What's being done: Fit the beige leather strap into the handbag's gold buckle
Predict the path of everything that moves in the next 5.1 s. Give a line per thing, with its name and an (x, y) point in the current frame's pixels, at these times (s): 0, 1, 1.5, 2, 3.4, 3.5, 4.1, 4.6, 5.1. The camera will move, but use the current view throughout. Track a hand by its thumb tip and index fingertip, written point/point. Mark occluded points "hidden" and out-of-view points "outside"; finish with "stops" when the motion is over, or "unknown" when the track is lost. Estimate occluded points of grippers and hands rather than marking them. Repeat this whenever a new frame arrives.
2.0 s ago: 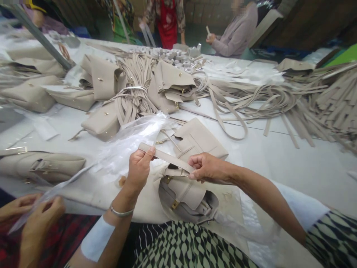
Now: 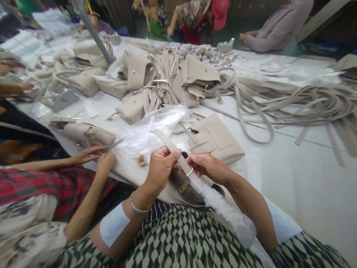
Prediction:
beige leather strap: (183, 162) (179, 162) (179, 168) (185, 168) (188, 168) (186, 166) (191, 165) (192, 163) (197, 162)
beige handbag with gold buckle: (192, 188) (186, 183) (184, 181) (188, 182) (190, 179) (189, 177) (190, 176) (187, 177) (183, 174)
left hand: (181, 149)/(178, 155) (183, 166)/(179, 176) (179, 165)/(176, 172) (182, 163)/(179, 169) (183, 161)/(181, 166) (182, 160)/(180, 165) (187, 165)/(188, 162) (190, 170)/(196, 166) (198, 177)/(200, 166)
right hand: (190, 156)/(185, 167) (185, 173)/(182, 171) (185, 172)/(182, 167) (194, 174)/(192, 165) (193, 187)/(191, 166) (193, 184)/(191, 169) (194, 173)/(196, 183) (199, 169)/(194, 173) (197, 162)/(198, 174)

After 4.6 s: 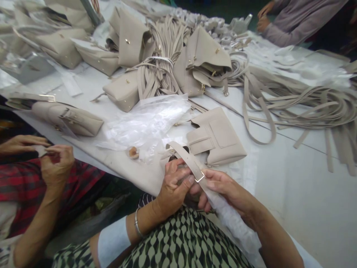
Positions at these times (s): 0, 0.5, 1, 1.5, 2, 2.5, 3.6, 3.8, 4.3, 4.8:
beige leather strap: (194, 168) (199, 166) (207, 157) (216, 155) (217, 158) (212, 156) (184, 170) (184, 176) (185, 179) (182, 177)
beige handbag with gold buckle: (187, 185) (182, 179) (184, 176) (181, 176) (180, 173) (179, 174) (199, 190) (201, 196) (198, 191) (198, 183)
left hand: (192, 176)/(198, 172) (200, 185)/(202, 171) (200, 173)/(202, 172) (200, 174)/(199, 175) (198, 175)/(198, 175) (197, 176)/(197, 178) (179, 178)/(182, 177) (180, 183)/(184, 182) (179, 184)/(178, 171) (178, 180)/(186, 171)
right hand: (204, 180)/(195, 180) (201, 168)/(199, 180) (207, 160)/(212, 169) (211, 165)/(205, 164) (212, 167)/(206, 164) (207, 170)/(200, 165) (182, 169)/(194, 171) (184, 173)/(195, 177) (183, 175)/(194, 179) (194, 174)/(192, 187)

